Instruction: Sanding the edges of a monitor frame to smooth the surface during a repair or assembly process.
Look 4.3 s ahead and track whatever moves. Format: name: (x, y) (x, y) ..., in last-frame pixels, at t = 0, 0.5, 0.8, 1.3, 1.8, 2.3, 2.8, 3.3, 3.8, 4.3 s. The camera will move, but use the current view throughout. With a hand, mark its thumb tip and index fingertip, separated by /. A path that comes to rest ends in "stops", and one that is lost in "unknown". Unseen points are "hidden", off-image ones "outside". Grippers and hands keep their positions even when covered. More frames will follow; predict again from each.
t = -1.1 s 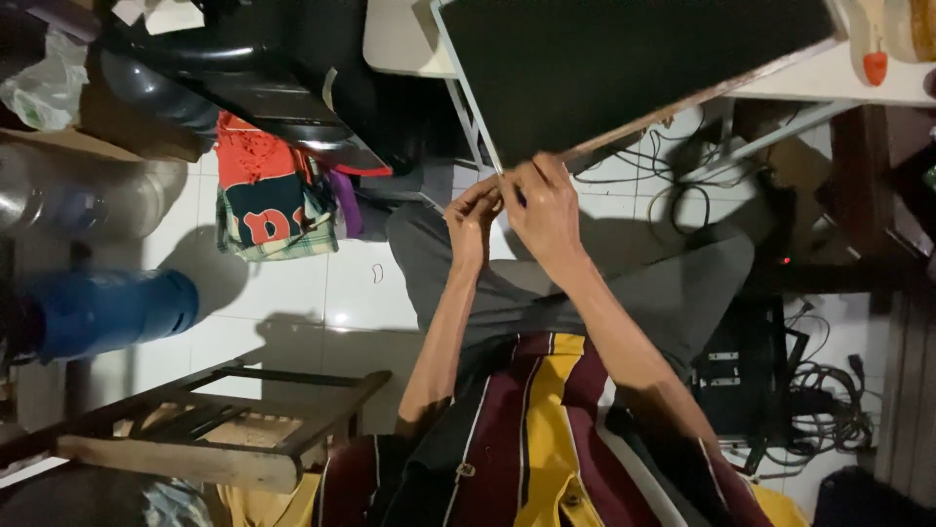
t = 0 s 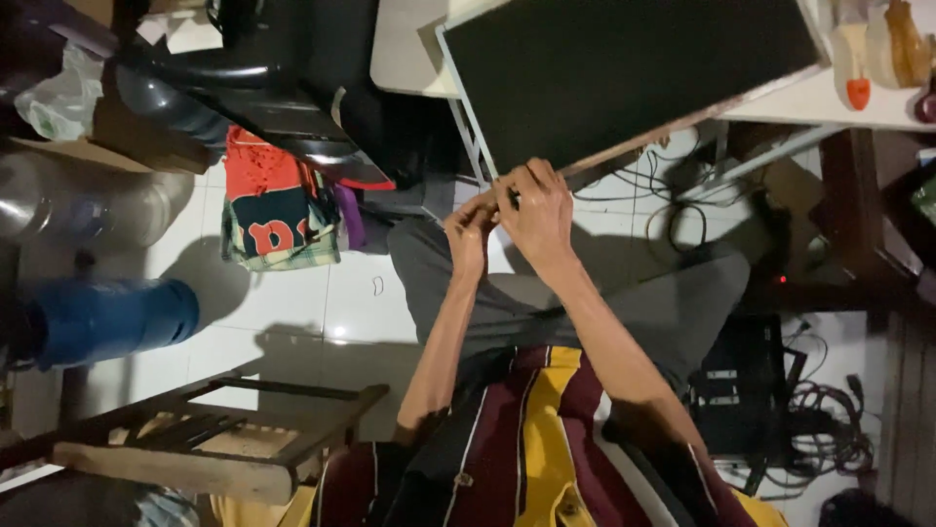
small piece of sandpaper: (507, 189) (505, 198) (510, 196) (533, 190) (552, 184) (522, 194) (523, 196) (553, 188) (558, 183) (545, 189)
left hand: (490, 208)/(501, 199) (484, 202)/(489, 199) (489, 191)/(494, 199) (496, 182)/(497, 192) (494, 186)/(496, 194) (494, 184)/(497, 191) (497, 188)/(499, 200) (496, 187)/(497, 192) (507, 186)/(506, 194) (509, 183)/(509, 190)
right hand: (498, 180)/(511, 194) (498, 188)/(507, 203) (501, 191)/(510, 203) (525, 188)/(527, 194) (541, 178)/(545, 188) (520, 190)/(525, 196) (514, 193)/(516, 198) (540, 185)/(545, 192) (544, 180)/(550, 181) (530, 184)/(533, 190)

